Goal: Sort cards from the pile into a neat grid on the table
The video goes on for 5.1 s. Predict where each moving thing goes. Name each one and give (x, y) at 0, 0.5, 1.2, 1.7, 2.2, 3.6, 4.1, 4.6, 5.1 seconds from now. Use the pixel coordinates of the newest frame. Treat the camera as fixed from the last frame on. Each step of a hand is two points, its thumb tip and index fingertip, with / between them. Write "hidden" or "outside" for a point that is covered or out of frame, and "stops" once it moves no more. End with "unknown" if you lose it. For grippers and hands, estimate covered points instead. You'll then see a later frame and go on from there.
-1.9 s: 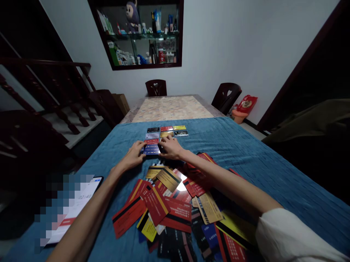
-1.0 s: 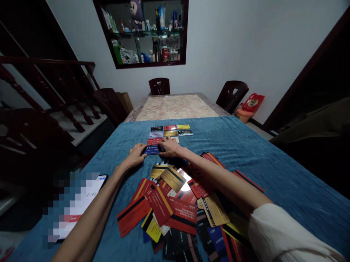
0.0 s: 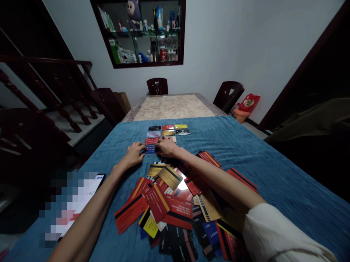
gold card with black stripe: (170, 177) (170, 177) (170, 177) (168, 180) (169, 180) (174, 167) (175, 162) (180, 157) (177, 163)
left hand: (144, 154)/(147, 152) (155, 156)/(158, 152) (159, 180)/(171, 172) (161, 183)/(172, 172) (165, 181)/(175, 172) (163, 168)/(166, 173) (165, 165)/(170, 168) (168, 165)/(173, 165) (175, 166)/(176, 166)
right hand: (158, 154)/(157, 150) (167, 159)/(166, 154) (170, 193)/(172, 176) (171, 191)/(173, 176) (173, 190)/(174, 179) (185, 170)/(182, 169) (184, 163)/(182, 163) (185, 153)/(182, 153) (176, 164)/(178, 163)

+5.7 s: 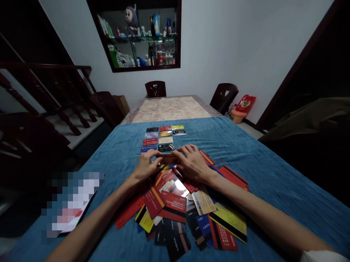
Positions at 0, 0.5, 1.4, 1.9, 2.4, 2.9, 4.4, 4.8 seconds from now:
gold card with black stripe: (168, 159) (169, 157) (171, 156) (170, 150) (166, 135) (165, 131) stops
left hand: (160, 158)/(163, 157) (160, 157)/(163, 155) (162, 163)/(167, 151) (160, 157)/(166, 147) (159, 141)/(162, 134) (159, 136)/(162, 132) (160, 137)/(161, 136) (159, 137)/(162, 136)
right hand: (176, 163)/(172, 153) (179, 157)/(173, 151) (179, 163)/(176, 153) (178, 157)/(175, 148) (172, 141)/(171, 136) (171, 136)/(170, 133) stops

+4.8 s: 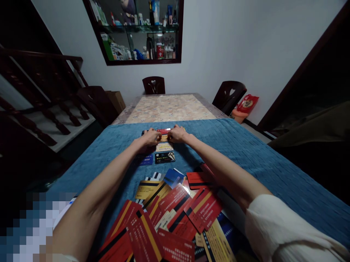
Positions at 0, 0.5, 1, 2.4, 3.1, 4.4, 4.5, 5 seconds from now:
red card with gold stripe: (210, 172) (210, 172) (210, 172) (205, 173) (204, 171) (201, 160) (203, 160) (207, 158)
left hand: (156, 142)/(159, 141) (157, 141)/(160, 140) (175, 152)/(178, 154) (196, 182)/(202, 180) (200, 180)/(199, 182) (194, 166)/(199, 166) (194, 166)/(199, 165) (196, 162)/(197, 161)
right hand: (170, 140)/(170, 139) (171, 139)/(170, 137) (189, 149)/(189, 149) (211, 185)/(202, 177) (218, 182)/(209, 177) (215, 160)/(213, 160) (216, 159)/(213, 158) (213, 157)/(207, 154)

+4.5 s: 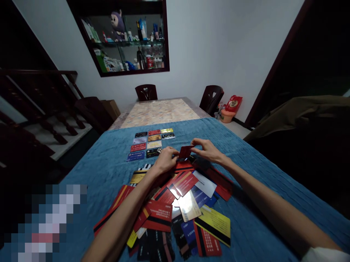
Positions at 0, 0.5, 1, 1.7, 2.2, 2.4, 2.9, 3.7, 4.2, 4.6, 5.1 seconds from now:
red card with gold stripe: (185, 152) (188, 150) (183, 154) (182, 152) (182, 154) (182, 153) (183, 151) (178, 151) (162, 149) (143, 147) (134, 147)
left hand: (177, 157)/(181, 156) (177, 153)/(179, 152) (178, 156)/(181, 156) (173, 154)/(176, 152) (173, 155)/(178, 155) (174, 154)/(176, 156) (174, 156)/(177, 151) (170, 156)/(174, 150) (155, 156)/(160, 147) (139, 153)/(143, 147) (131, 152)/(134, 148)
right hand: (191, 148)/(190, 148) (189, 147)/(186, 146) (184, 153)/(183, 153) (190, 152)/(184, 147) (188, 154)/(182, 148) (188, 155)/(182, 148) (189, 154)/(184, 145) (187, 155)/(181, 145) (171, 155)/(167, 145) (155, 152)/(151, 142) (145, 148)/(145, 145)

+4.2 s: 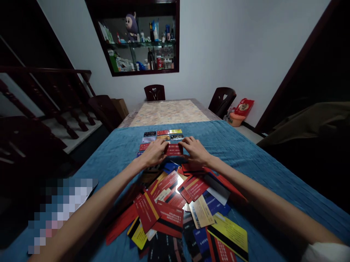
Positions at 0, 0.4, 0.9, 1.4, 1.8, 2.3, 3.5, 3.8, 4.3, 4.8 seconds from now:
red card with gold stripe: (174, 149) (154, 146) (143, 145) (142, 144) (143, 145) (143, 145) (146, 146) stops
left hand: (165, 155)/(170, 147) (148, 152)/(152, 146) (141, 150)/(144, 146) (140, 150)/(142, 148) (140, 151)/(142, 150) (139, 151)/(143, 151) (140, 151)/(144, 148) (147, 154)/(151, 149) (163, 172)/(164, 171) (170, 178)/(169, 178)
right hand: (181, 156)/(177, 145) (164, 151)/(161, 142) (155, 147)/(154, 144) (153, 148)/(153, 146) (153, 149)/(153, 147) (154, 149)/(154, 147) (161, 147)/(160, 145) (169, 153)/(168, 153) (172, 173)/(170, 169) (173, 181)/(171, 175)

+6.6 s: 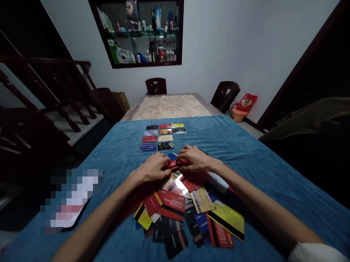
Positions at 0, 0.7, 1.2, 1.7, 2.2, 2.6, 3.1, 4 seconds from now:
glossy red card: (173, 164) (171, 159) (170, 157) (171, 156) (170, 154) (170, 154) (169, 153) (162, 144)
left hand: (170, 170)/(169, 168) (164, 160)/(168, 163) (162, 159)/(168, 161) (162, 157)/(166, 158) (162, 154)/(165, 154) (162, 154)/(165, 154) (161, 154)/(165, 149) (154, 150)/(159, 139)
right hand: (181, 169)/(177, 165) (181, 157)/(175, 158) (181, 157)/(174, 155) (180, 156)/(175, 150) (176, 159)/(173, 147) (178, 156)/(173, 147) (178, 154)/(173, 146) (168, 149)/(165, 139)

